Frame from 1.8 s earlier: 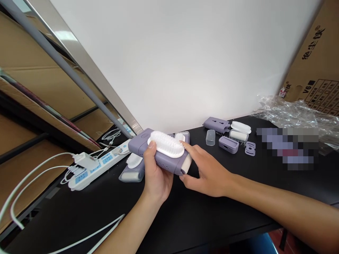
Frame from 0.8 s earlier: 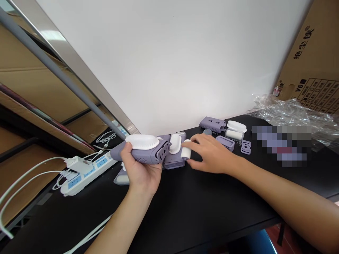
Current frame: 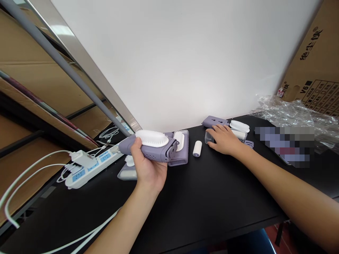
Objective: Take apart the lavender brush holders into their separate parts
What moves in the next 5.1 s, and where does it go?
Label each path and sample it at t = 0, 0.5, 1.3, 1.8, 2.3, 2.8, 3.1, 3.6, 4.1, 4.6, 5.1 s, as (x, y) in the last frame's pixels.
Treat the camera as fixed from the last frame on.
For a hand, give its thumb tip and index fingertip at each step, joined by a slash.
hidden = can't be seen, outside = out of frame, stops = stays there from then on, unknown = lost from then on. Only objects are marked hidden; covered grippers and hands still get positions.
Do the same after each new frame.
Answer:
lavender perforated holder body: (154, 151) (155, 152) (174, 161) (187, 172) (187, 179) (194, 182) (194, 182) (194, 182) (193, 181) (210, 176) (210, 176)
white oval brush: (152, 138) (154, 139) (179, 148) (201, 173) (196, 184) (195, 184) (195, 182) (195, 183) (195, 182) (210, 169) (210, 169)
small white lint roller: (197, 148) (197, 148) (207, 138) (208, 138) stops
clear plastic roller cover: (209, 137) (199, 147) (207, 138) (208, 139) stops
lavender end cap: (126, 145) (128, 145) (155, 137) (188, 145) (197, 152) (201, 155) (202, 153) (205, 138) (216, 120) (225, 109) (218, 113)
long metal coil spring: hidden hidden hidden hidden hidden hidden hidden (202, 148) (205, 144) (208, 124) (198, 130)
small lavender slotted plate: (172, 150) (174, 151) hidden hidden hidden hidden hidden hidden hidden (196, 133) (188, 144)
left hand: (139, 137)/(151, 132) (140, 137)/(153, 132) (169, 140)/(172, 136) (198, 161)/(199, 156) (194, 172)/(202, 168) (194, 164)/(206, 178) (193, 161)/(206, 179) (194, 162)/(205, 181) (194, 162)/(207, 178) (201, 157)/(199, 151) (189, 152)/(178, 141)
right hand: (209, 142)/(207, 132) (197, 154)/(194, 142) (197, 136)/(192, 129) (187, 152)/(186, 134) (199, 157)/(197, 148) (201, 158)/(203, 154) (203, 156)/(204, 154) (205, 136)/(203, 138) (219, 116)/(219, 122) (228, 105)/(228, 112) (219, 108)/(218, 117)

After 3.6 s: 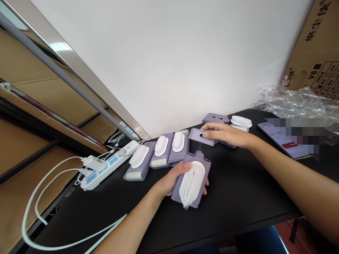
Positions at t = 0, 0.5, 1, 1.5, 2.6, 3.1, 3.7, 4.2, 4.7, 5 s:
lavender perforated holder body: (191, 182) (191, 181) (207, 176) stops
white oval brush: (191, 183) (192, 182) (206, 169) stops
lavender end cap: (202, 137) (213, 117) (223, 105) (214, 110) (207, 115) (209, 113) (224, 104) (218, 105) (180, 158) (190, 141)
long metal coil spring: (200, 147) (203, 143) (206, 122) (195, 130) (185, 133) (190, 131) (202, 117) (194, 117) (137, 177) (131, 168)
small lavender slotted plate: hidden hidden (196, 132) (187, 143) (170, 142) (166, 141) (188, 148) (216, 130) stops
left hand: (191, 162)/(205, 180) (191, 162)/(206, 176) (200, 156)/(199, 150) (187, 152)/(176, 141) (180, 149)/(167, 131) (164, 143)/(172, 134) (197, 155)/(189, 138) (207, 129)/(202, 121) (172, 158)/(173, 173) (158, 149)/(161, 167)
right hand: (201, 135)/(200, 137) (215, 113)/(216, 120) (225, 101)/(226, 108) (214, 105)/(215, 114) (209, 116)/(208, 114) (211, 114)/(209, 111) (224, 103)/(225, 107) (217, 105)/(219, 108) (180, 172)/(179, 154) (187, 144)/(188, 138)

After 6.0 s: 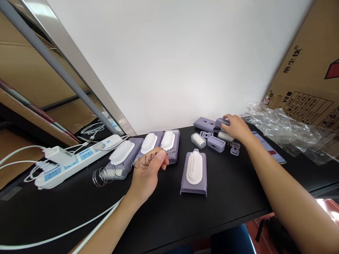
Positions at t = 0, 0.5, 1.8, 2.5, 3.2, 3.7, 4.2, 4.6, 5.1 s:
lavender perforated holder body: (194, 174) (194, 174) (194, 174) (195, 156) (187, 179) (189, 180) (188, 187) (176, 158) (170, 161)
white oval brush: (194, 167) (194, 167) (194, 167) (193, 161) (192, 155) (195, 156) (194, 158) (189, 149) (189, 154)
long metal coil spring: (132, 166) (143, 169) (205, 135) stops
left hand: (163, 150)/(165, 166) (172, 154)/(171, 171) (168, 153)/(174, 165) (176, 161)/(175, 143) (197, 186)/(179, 155) (199, 194)/(182, 154) (200, 197)/(184, 158) (188, 178)/(166, 137) (173, 164)/(172, 141)
right hand: (223, 124)/(223, 119) (179, 159)/(177, 150) (190, 169)/(185, 149) (196, 140)/(187, 140) (189, 163)/(180, 142) (190, 162)/(182, 153) (189, 162)/(180, 152) (188, 152)/(180, 152) (185, 171)/(183, 157)

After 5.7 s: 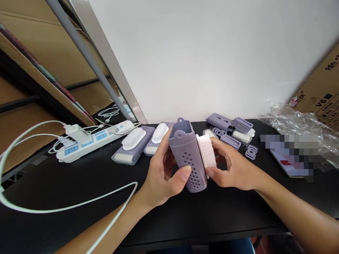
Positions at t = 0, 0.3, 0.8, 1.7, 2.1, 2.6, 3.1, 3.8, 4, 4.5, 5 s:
lavender perforated holder body: (188, 157) (180, 158) (179, 147) (182, 147) (182, 143) (218, 112) (268, 99) (204, 118) (192, 118) (191, 124) (192, 125)
white oval brush: (207, 152) (213, 143) (231, 121) (233, 132) (237, 134) stops
lavender holder with white brush: (179, 137) (179, 137) (179, 137) (179, 137) (179, 137) (179, 137) (179, 137) (180, 137) (183, 141) (196, 149) (195, 148)
left hand: (195, 165)/(184, 127) (180, 165)/(188, 138) (176, 143)/(181, 130) (180, 142)/(182, 131) (183, 141)/(175, 126) (178, 137)/(176, 125) (187, 148)/(190, 139) (188, 154)/(188, 147) (188, 163)/(191, 156) (197, 167)/(197, 141) (192, 163)/(196, 135)
right hand: (203, 174)/(196, 153) (207, 157)/(202, 143) (223, 128)/(222, 122) (235, 128)/(236, 125) (187, 170)/(202, 160) (219, 130)/(231, 115) (274, 103)/(274, 106) (207, 120)/(211, 113) (195, 121)/(198, 113) (198, 125)/(195, 119) (193, 159)/(190, 134)

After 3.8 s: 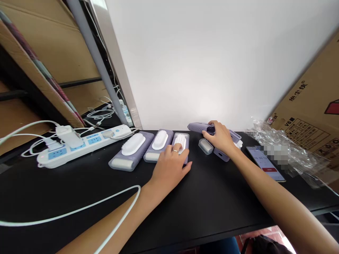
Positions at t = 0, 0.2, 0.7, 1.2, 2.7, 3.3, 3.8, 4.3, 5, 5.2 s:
lavender perforated holder body: (201, 128) (190, 128) (189, 133) stops
lavender holder with white brush: (180, 145) (182, 149) (193, 157) (196, 156) (162, 141) (163, 142) (177, 150) (178, 152) (178, 152) (174, 150)
clear plastic roller cover: hidden hidden (204, 146) hidden (190, 173) (203, 152) (204, 149) stops
small white lint roller: hidden hidden hidden hidden (174, 153) (175, 155) (189, 167) (191, 170) (191, 170) (188, 167)
lavender end cap: hidden hidden hidden (188, 164) (138, 128) (141, 129) (152, 133) (154, 136) (153, 138) (150, 138)
left hand: (187, 161)/(186, 154) (188, 169)/(190, 163) (195, 174)/(196, 150) (193, 169)/(196, 144) (149, 127)/(154, 127) (145, 126)/(156, 127) (159, 135)/(167, 133) (161, 138)/(167, 135) (158, 136)/(171, 136) (155, 135)/(168, 135)
right hand: (204, 131)/(208, 125) (193, 131)/(195, 124) (195, 134)/(192, 129) (194, 166)/(191, 142) (176, 180)/(181, 160) (201, 157)/(194, 143) (179, 182)/(182, 146) (182, 182)/(183, 147) (184, 180)/(185, 148) (185, 177)/(183, 148)

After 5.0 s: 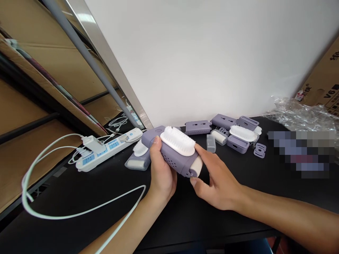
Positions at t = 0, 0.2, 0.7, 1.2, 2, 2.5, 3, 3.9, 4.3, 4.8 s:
lavender holder with white brush: (175, 150) (172, 148) (163, 142) (164, 143) (167, 143) (168, 144) (179, 149) (194, 150) (185, 136) (182, 140)
clear plastic roller cover: (211, 143) (211, 143) (211, 143) (210, 145) (209, 147) (201, 143) (206, 141) stops
small white lint roller: (196, 167) (193, 164) (189, 160) (203, 144) (208, 147) (200, 142) (206, 140) stops
lavender end cap: (152, 137) (150, 137) (142, 136) (141, 134) (145, 132) (145, 132) (163, 131) (202, 128) (209, 136) (204, 143)
left hand: (155, 135)/(173, 133) (153, 133)/(169, 132) (146, 131)/(160, 128) (146, 129)/(157, 127) (151, 129)/(162, 127) (151, 130)/(164, 127) (166, 129)/(180, 130) (187, 135)/(199, 143) (167, 125)/(178, 128) (166, 127)/(166, 134)
right hand: (191, 178)/(189, 143) (191, 175)/(187, 144) (191, 176)/(182, 156) (204, 148)/(200, 142) (202, 155)/(202, 148) (203, 151)/(199, 142) (195, 167)/(194, 128) (211, 127)/(208, 120) (208, 132)/(207, 138) (201, 140)/(201, 146)

